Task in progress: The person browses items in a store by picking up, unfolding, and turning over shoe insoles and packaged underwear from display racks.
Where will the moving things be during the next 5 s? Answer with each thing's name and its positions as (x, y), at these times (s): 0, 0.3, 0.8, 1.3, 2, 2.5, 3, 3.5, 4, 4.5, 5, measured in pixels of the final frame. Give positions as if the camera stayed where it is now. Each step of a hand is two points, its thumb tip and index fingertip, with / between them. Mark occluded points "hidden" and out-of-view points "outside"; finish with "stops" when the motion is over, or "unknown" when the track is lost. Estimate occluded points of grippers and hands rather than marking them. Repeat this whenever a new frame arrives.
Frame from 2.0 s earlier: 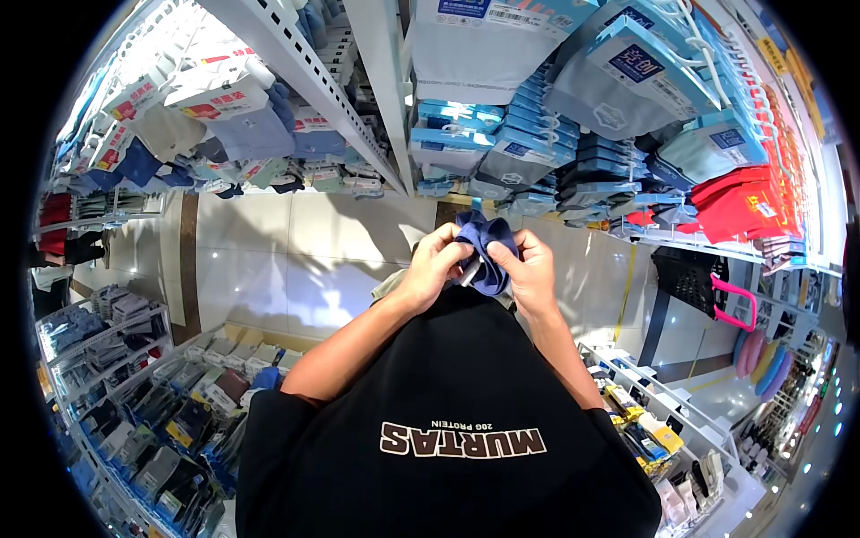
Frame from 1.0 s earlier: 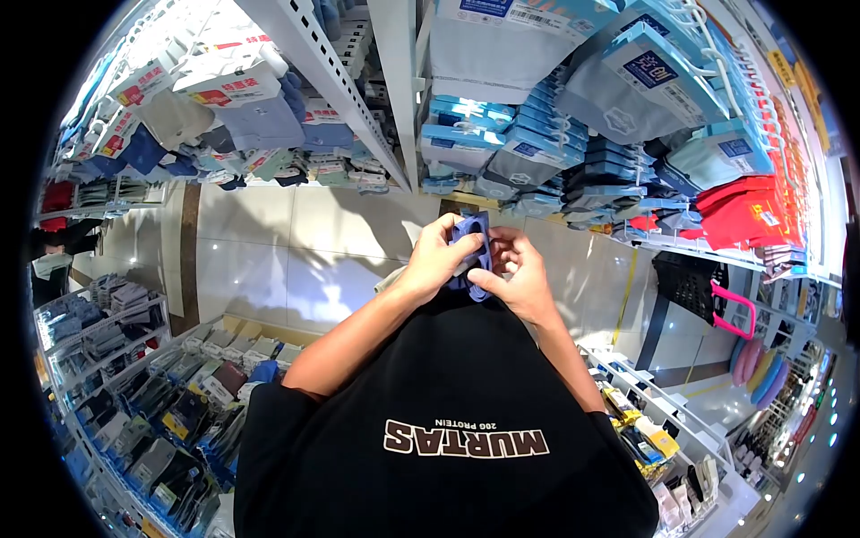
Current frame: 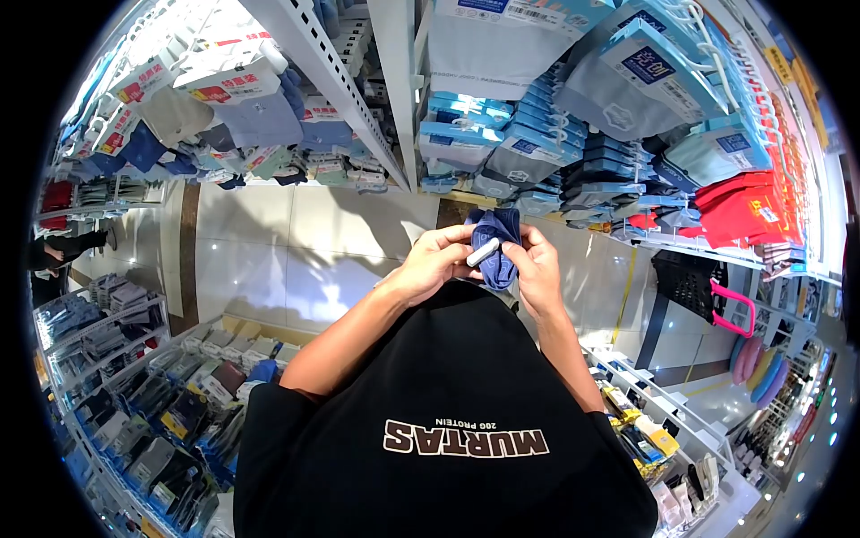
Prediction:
blue underwear with light blue card: (494, 246) (482, 248) (478, 243) (472, 238) (515, 229) (527, 171) stops
dark gray underwear with light blue card: hidden hidden hidden hidden (605, 196) (605, 196) (605, 196) (609, 191) (618, 255) (594, 275) (607, 268)
left hand: (472, 244)/(488, 231) (471, 238)/(477, 234) (466, 232)/(471, 225) (465, 221)/(471, 223) (500, 244)/(499, 241) (466, 234)/(470, 230) (508, 252)/(505, 243) (618, 203)/(610, 184) (633, 244)/(624, 233) (606, 268)/(602, 264) (621, 266)/(615, 261)
right hand: (507, 242)/(503, 226) (478, 268)/(489, 227) (490, 254)/(489, 221) (483, 265)/(477, 235) (559, 217)/(546, 209) (557, 171)/(558, 162) (595, 214)/(600, 207) (619, 210)/(638, 196) (661, 244)/(654, 231) (633, 281)/(633, 261) (642, 260)/(632, 257)

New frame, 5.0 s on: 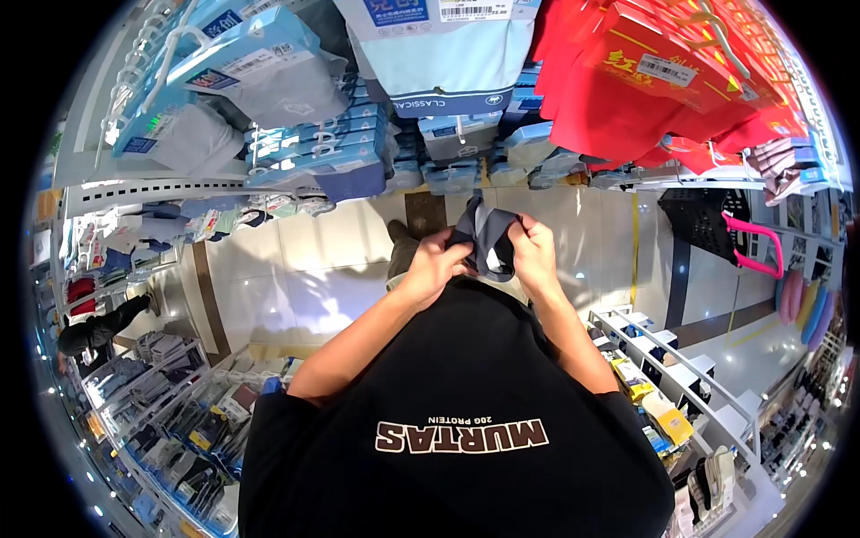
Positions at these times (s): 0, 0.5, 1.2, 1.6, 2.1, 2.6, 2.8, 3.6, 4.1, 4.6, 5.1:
dark gray underwear with light blue card: (485, 242) (485, 238) (479, 232) (479, 242) (477, 233) (479, 229) (463, 226) (476, 208) (461, 153) stops
pale green underwear with light blue card: (531, 147) (531, 147) (531, 147) (531, 147) (531, 147) (531, 147) (531, 147) (531, 147) (531, 147) (531, 147) (556, 189)
left hand: (471, 240)/(477, 233) (475, 231)/(481, 223) (472, 237)/(479, 228) (470, 253)/(476, 236) (468, 234)/(469, 224) (462, 226)/(472, 223) (456, 216)/(472, 218) (459, 234)/(454, 223) (441, 225)/(432, 208) (462, 237)/(463, 229) (466, 239)/(464, 222)
right hand: (508, 223)/(495, 223) (505, 230)/(495, 218) (483, 243)/(487, 220) (488, 236)/(484, 237) (473, 250)/(482, 222) (490, 229)/(490, 215) (470, 263)/(465, 244) (506, 181)/(508, 163) (483, 166)/(488, 157) (570, 139)/(592, 123) (586, 177)/(584, 162)

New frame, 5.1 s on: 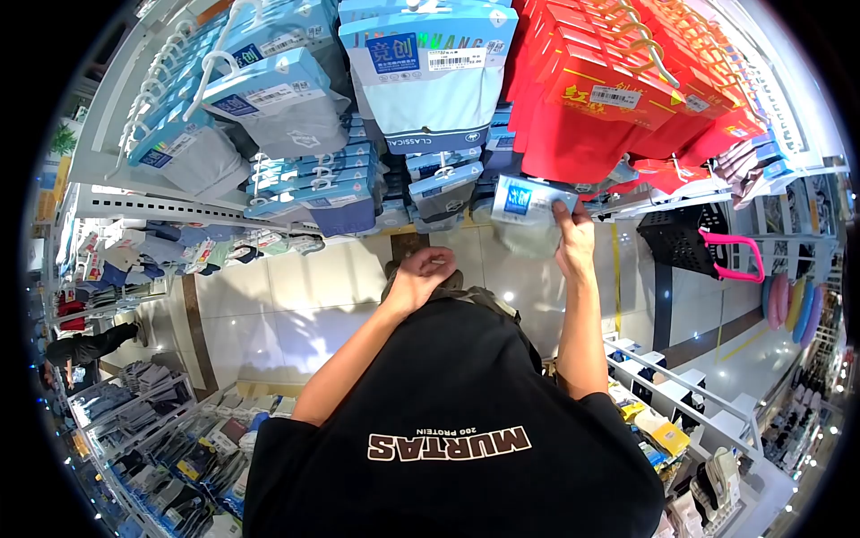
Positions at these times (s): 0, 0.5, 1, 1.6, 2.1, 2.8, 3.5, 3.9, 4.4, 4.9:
pale green underwear with light blue card: (531, 215) (490, 264) (462, 261) (468, 261) (467, 267) (467, 263) (481, 276) (513, 234) (505, 193) (518, 182)
left hand: (451, 267)/(449, 253) (475, 272)/(476, 269) (458, 259)/(465, 247) (456, 266)/(464, 256) (465, 259)/(465, 262) (456, 268)/(454, 270) (479, 269)/(479, 261) (475, 280)/(474, 268) (451, 277)/(454, 269) (448, 266)/(453, 262)
right hand: (557, 203)/(556, 190) (513, 238)/(513, 229) (465, 275)/(468, 255) (468, 263)/(470, 257) (477, 256)/(475, 262) (479, 256)/(473, 249) (519, 235)/(513, 237) (555, 210)/(551, 203) (540, 173)/(541, 167) (556, 212)/(559, 214)

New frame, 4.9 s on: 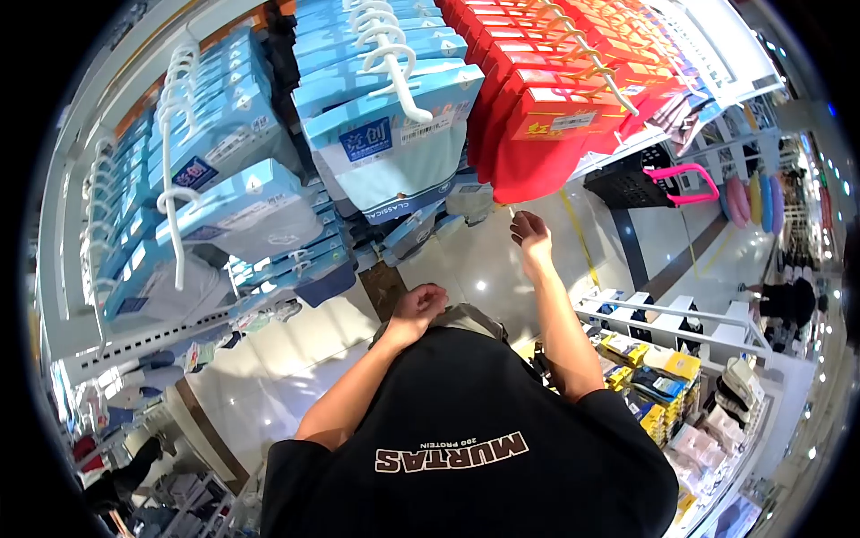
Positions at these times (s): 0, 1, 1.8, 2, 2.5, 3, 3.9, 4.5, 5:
lavender-gray underwear with light blue card: hidden (557, 174) (592, 229) (598, 217) (594, 222) (590, 227) (590, 226) (591, 222) (586, 228)
left hand: (442, 299)/(443, 293) (538, 235)/(524, 231) (591, 222)/(587, 223) (596, 212)/(589, 214) (593, 219)/(591, 225) (583, 220)/(581, 220) (581, 229)/(583, 229) (577, 224)/(583, 222) (579, 219)/(576, 217)
right hand: (519, 213)/(520, 213) (574, 170)/(569, 162) (609, 221)/(600, 209) (605, 238)/(599, 214) (602, 227)/(590, 218) (595, 218)/(588, 217) (594, 222)/(587, 220) (599, 215)/(592, 214) (602, 208)/(594, 204)

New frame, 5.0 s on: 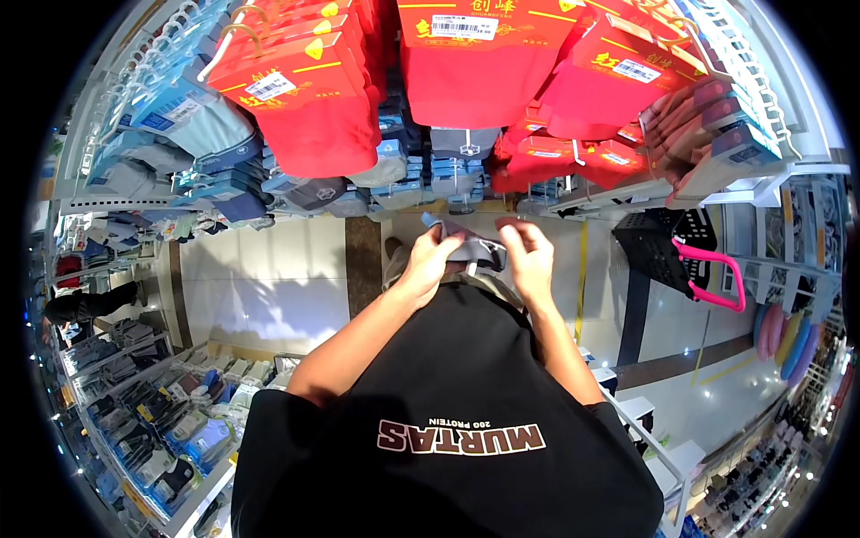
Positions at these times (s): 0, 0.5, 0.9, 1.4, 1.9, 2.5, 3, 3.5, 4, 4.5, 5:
lavender-gray underwear with light blue card: (469, 247) (488, 240) (469, 190) (473, 150) hidden hidden hidden hidden hidden hidden hidden
red underwear with red card: (540, 161) (540, 161) (540, 161) (540, 161) (555, 161) (563, 156) (580, 208) (621, 249) (606, 273) (611, 246) (648, 239)
left hand: (461, 233)/(466, 230) (473, 264)/(477, 257) (448, 224)/(443, 218) (450, 228)/(451, 211) (549, 170)/(544, 136) (590, 182)/(584, 162) (584, 219)/(572, 201) (635, 265)/(619, 257) (611, 259)/(607, 258) (629, 259)/(620, 243) (663, 252)/(649, 238)
right hand: (503, 232)/(500, 223) (512, 206)/(508, 198) (488, 167)/(493, 154) (500, 165)/(517, 162) (562, 186)/(589, 176) (570, 173)/(584, 151) (611, 216)/(605, 192) (658, 236)/(648, 229) (628, 293)/(638, 268) (634, 258)/(620, 258) (669, 257)/(661, 249)

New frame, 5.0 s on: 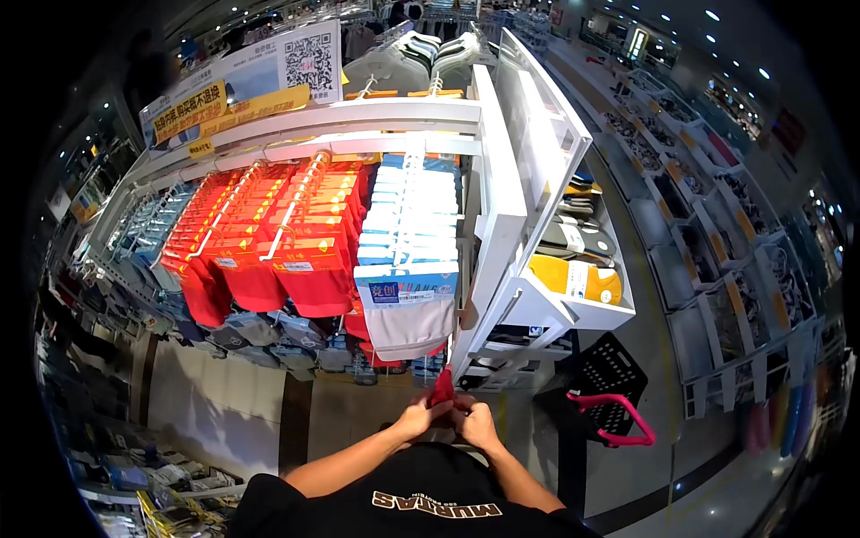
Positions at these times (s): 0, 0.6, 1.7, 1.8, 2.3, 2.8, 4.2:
red underwear with red card: (443, 395) (440, 409) (471, 420) (475, 420) (472, 413) (437, 420) (409, 381)
left hand: (449, 404)/(444, 394) (426, 403)/(431, 394) (465, 412)/(469, 410) (472, 410)/(474, 412) (473, 410)/(479, 408) (427, 408)/(436, 409) (371, 389)/(364, 364)
right hand: (449, 408)/(448, 402) (455, 394)/(447, 396) (494, 424)/(490, 420) (501, 422)/(496, 420) (477, 419)/(486, 409) (467, 409)/(461, 409) (416, 379)/(418, 370)

